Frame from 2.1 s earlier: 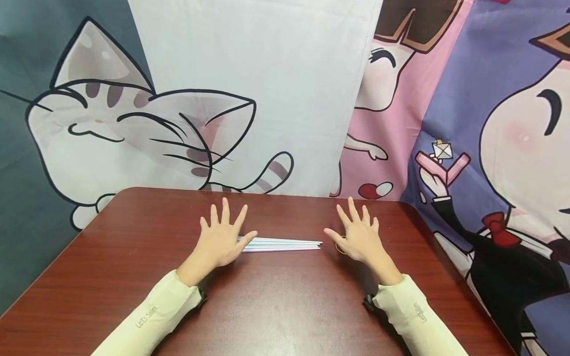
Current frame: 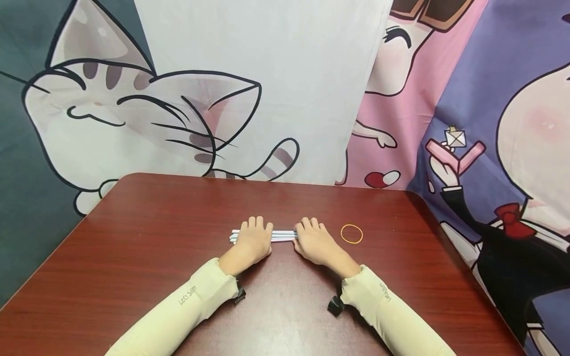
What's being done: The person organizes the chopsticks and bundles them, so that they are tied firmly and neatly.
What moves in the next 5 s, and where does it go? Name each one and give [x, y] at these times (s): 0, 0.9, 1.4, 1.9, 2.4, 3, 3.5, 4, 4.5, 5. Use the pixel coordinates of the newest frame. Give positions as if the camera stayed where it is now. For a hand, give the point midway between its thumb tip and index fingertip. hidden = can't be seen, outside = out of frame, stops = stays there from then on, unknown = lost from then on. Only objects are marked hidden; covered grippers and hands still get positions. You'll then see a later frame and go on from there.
bunch of pale chopsticks: [279, 235] [291, 210] [300, 185] [297, 171] [290, 169] [291, 172] [292, 173] [294, 174] [297, 177] [294, 172]
left hand: [266, 239] [267, 207] [272, 176] [267, 165] [258, 162] [258, 167] [259, 167] [263, 168] [266, 168] [263, 160]
right hand: [296, 238] [316, 207] [330, 184] [329, 165] [346, 170] [340, 170] [333, 178] [326, 178] stops

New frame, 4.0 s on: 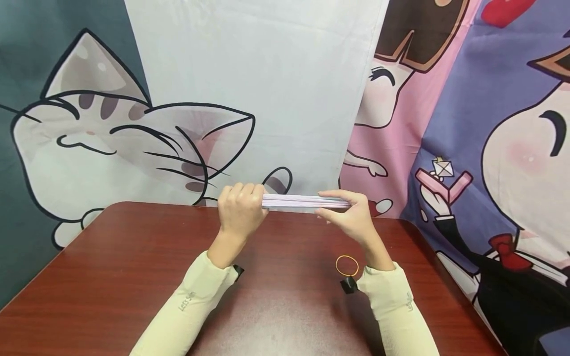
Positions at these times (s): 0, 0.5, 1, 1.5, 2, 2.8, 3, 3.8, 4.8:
yellow rubber band: [347, 265] [347, 265] [347, 265] [347, 265] [347, 265] [347, 265] [347, 265] [347, 265] [363, 214]
left hand: [255, 195] [259, 195] [256, 187] [261, 189] [271, 196] [267, 198] [262, 194] [256, 189] [259, 191]
right hand: [319, 205] [318, 206] [315, 204] [316, 203] [319, 205] [322, 207] [338, 204] [353, 254] [365, 209]

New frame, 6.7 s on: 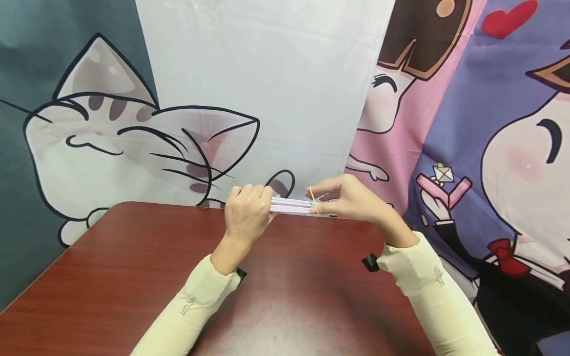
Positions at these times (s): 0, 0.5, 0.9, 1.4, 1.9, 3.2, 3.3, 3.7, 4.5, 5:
yellow rubber band: [313, 201] [306, 205] [317, 226] [331, 229] [343, 225] [336, 208] [334, 209] [321, 209] [342, 219] [349, 209]
right hand: [308, 207] [296, 211] [311, 236] [331, 231] [354, 215] [328, 210] [326, 211] [313, 214] [342, 220] [357, 199]

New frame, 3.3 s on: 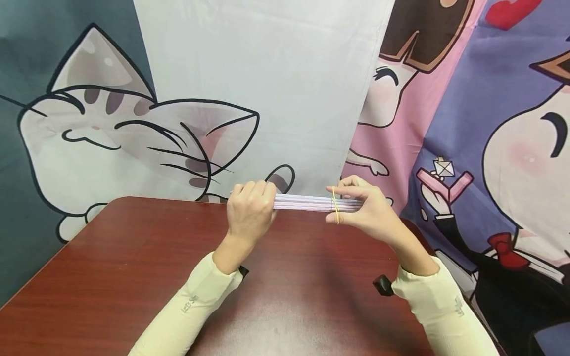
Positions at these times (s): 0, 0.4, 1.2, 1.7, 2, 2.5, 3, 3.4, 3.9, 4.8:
yellow rubber band: [336, 205] [322, 205] [345, 215] [352, 205] [351, 202] [343, 199] [327, 215] [340, 216] [357, 206] [339, 199]
right hand: [327, 207] [314, 210] [343, 215] [358, 194] [357, 189] [332, 202] [314, 222] [336, 228] [369, 199] [338, 201]

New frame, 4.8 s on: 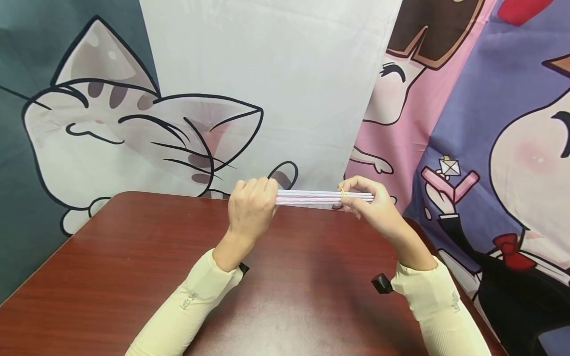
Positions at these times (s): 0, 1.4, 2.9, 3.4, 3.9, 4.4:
yellow rubber band: [343, 198] [333, 201] [332, 204] [329, 203] [330, 206] [323, 206]
right hand: [342, 199] [342, 206] [332, 207] [328, 209] [331, 209] [323, 209]

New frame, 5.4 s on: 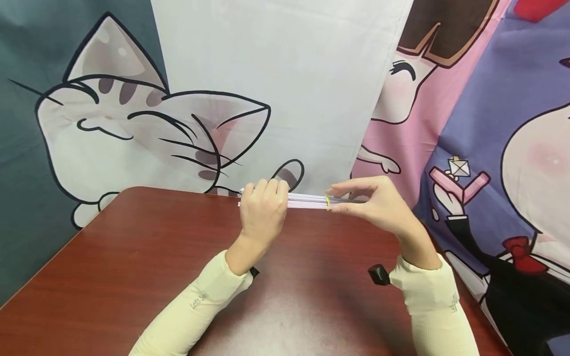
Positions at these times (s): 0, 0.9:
bunch of pale chopsticks: [305, 202] [297, 212]
yellow rubber band: [328, 203] [312, 213]
left hand: [276, 192] [278, 212]

